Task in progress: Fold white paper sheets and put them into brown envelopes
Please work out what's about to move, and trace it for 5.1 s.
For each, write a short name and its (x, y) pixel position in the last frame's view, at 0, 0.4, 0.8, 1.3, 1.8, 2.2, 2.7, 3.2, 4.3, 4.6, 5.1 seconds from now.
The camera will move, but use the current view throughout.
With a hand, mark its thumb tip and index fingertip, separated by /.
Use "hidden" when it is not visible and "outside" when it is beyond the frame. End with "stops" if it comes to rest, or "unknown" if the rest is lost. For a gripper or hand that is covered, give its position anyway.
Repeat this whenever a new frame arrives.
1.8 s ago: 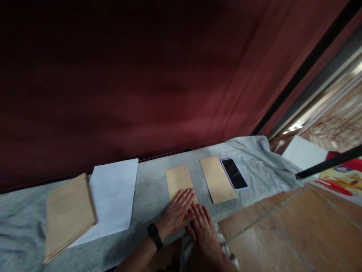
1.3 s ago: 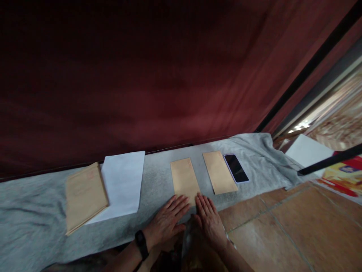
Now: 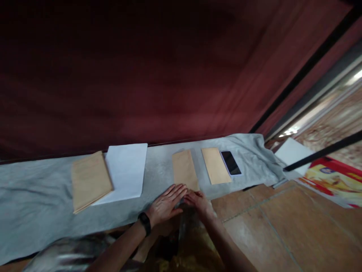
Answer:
brown envelope: (186, 171) (197, 165) (216, 165) stops
white paper sheet: (124, 172) (124, 172) (124, 172) (124, 172) (124, 172) (124, 172) (124, 172) (124, 172) (169, 175) (175, 173) (174, 172)
left hand: (182, 210)/(188, 191) (180, 204)/(185, 188) (182, 205)/(188, 191) (181, 205)/(187, 191) (179, 204)/(185, 191) (163, 189)/(159, 177) (142, 188)/(139, 183) (136, 187)/(138, 185) (191, 191)/(192, 184) (175, 192)/(171, 181) (169, 189)/(172, 176)
right hand: (189, 190)/(188, 192) (201, 181)/(201, 186) (221, 176)/(221, 181) (221, 177)/(222, 183) (222, 176)/(220, 183) (221, 177)/(217, 185) (189, 194)/(187, 185) (189, 194)/(187, 185) (191, 178)/(189, 173) (195, 179)/(192, 173) (175, 180)/(173, 172)

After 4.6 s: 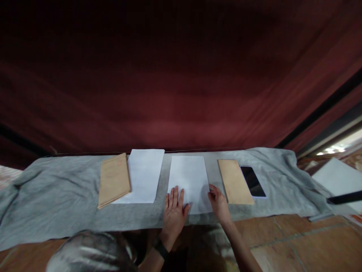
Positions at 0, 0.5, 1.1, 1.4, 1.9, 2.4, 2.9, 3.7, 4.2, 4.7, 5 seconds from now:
left hand: (188, 204)/(184, 191) (182, 199)/(186, 186) (180, 191)/(176, 180) (185, 172)/(187, 163) (180, 166)/(175, 158) (180, 166)/(174, 158) (191, 196)/(189, 184) (183, 203)/(177, 189) (179, 207)/(172, 193) (192, 207)/(188, 192) (185, 206)/(179, 192)
right hand: (210, 193)/(207, 186) (189, 190)/(187, 181) (199, 187)/(206, 177) (187, 165)/(188, 159) (196, 162)/(201, 156) (188, 183)/(191, 172) (195, 186)/(199, 176) (188, 203)/(190, 191) (199, 208)/(205, 193) (201, 208)/(206, 194) (198, 202)/(200, 189)

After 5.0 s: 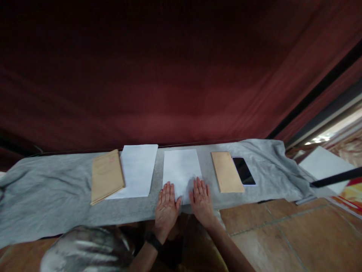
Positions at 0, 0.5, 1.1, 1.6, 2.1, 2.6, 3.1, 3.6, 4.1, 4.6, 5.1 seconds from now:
left hand: (179, 198)/(173, 185) (188, 190)/(185, 178) (182, 187)/(175, 174) (183, 188)/(175, 175) (184, 171)/(181, 162) (177, 167)/(175, 158) (181, 162)/(178, 156) (172, 162)/(167, 155) (176, 181)/(174, 170) (168, 199)/(165, 186) (164, 208)/(174, 198)
right hand: (192, 193)/(194, 181) (190, 190)/(188, 177) (197, 187)/(202, 175) (185, 175)/(185, 166) (186, 175)/(185, 165) (179, 161)/(180, 154) (187, 158)/(190, 151) (186, 158)/(190, 151) (184, 162)/(187, 155) (197, 194)/(200, 182) (200, 199)/(200, 188)

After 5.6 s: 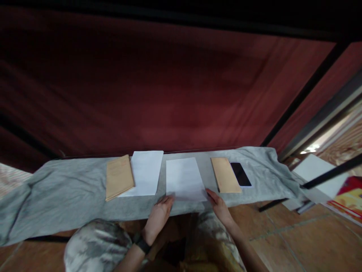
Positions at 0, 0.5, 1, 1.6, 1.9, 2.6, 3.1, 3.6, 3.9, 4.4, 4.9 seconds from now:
white paper sheet: (184, 179) (188, 191) (188, 188) (187, 181) stops
left hand: (170, 203)/(176, 200) (167, 216)/(175, 214) (166, 199)/(170, 191) (170, 190)/(169, 185) (170, 191)/(168, 183) (184, 187)/(184, 177) (182, 182)/(180, 174) (184, 182)/(183, 173) (184, 181)/(182, 172) (183, 184)/(183, 175) (183, 186)/(177, 176)
right hand: (212, 199)/(205, 191) (208, 204)/(203, 192) (208, 197)/(202, 194) (206, 189)/(206, 192) (206, 190)/(206, 190) (188, 184)/(189, 176) (193, 181)/(197, 173) (188, 180)/(189, 172) (189, 180)/(191, 171) (188, 183)/(189, 175) (194, 184)/(197, 174)

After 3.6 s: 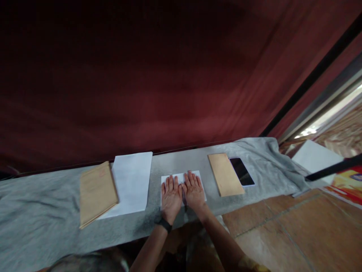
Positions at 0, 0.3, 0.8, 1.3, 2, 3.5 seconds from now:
left hand: (179, 188)/(178, 178) (179, 187)/(176, 177) (179, 192)/(178, 180) (179, 194)/(171, 183) (175, 197)/(166, 186) (176, 190)/(173, 179)
right hand: (184, 185)/(185, 175) (185, 185)/(187, 174) (184, 189)/(184, 179) (191, 190)/(194, 177) (191, 201)/(195, 187) (182, 186)/(182, 176)

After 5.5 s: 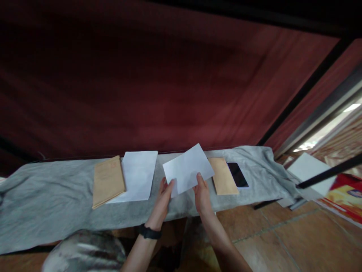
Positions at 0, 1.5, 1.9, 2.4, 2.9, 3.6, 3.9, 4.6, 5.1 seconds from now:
white paper sheet: (188, 171) (187, 187) stops
left hand: (172, 182)/(171, 175) (184, 197)/(185, 185) (185, 195)/(185, 183) (184, 187)/(181, 176) (183, 187)/(181, 177) (185, 204)/(187, 192) (186, 207)/(188, 195) (189, 197)/(188, 185) (187, 189)/(187, 178)
right hand: (198, 177)/(190, 174) (188, 188)/(187, 181) (192, 187)/(193, 176) (192, 185)/(194, 176) (189, 186)/(191, 176) (195, 188)/(199, 178) (193, 193)/(194, 182) (193, 204)/(194, 191) (193, 189)/(190, 183)

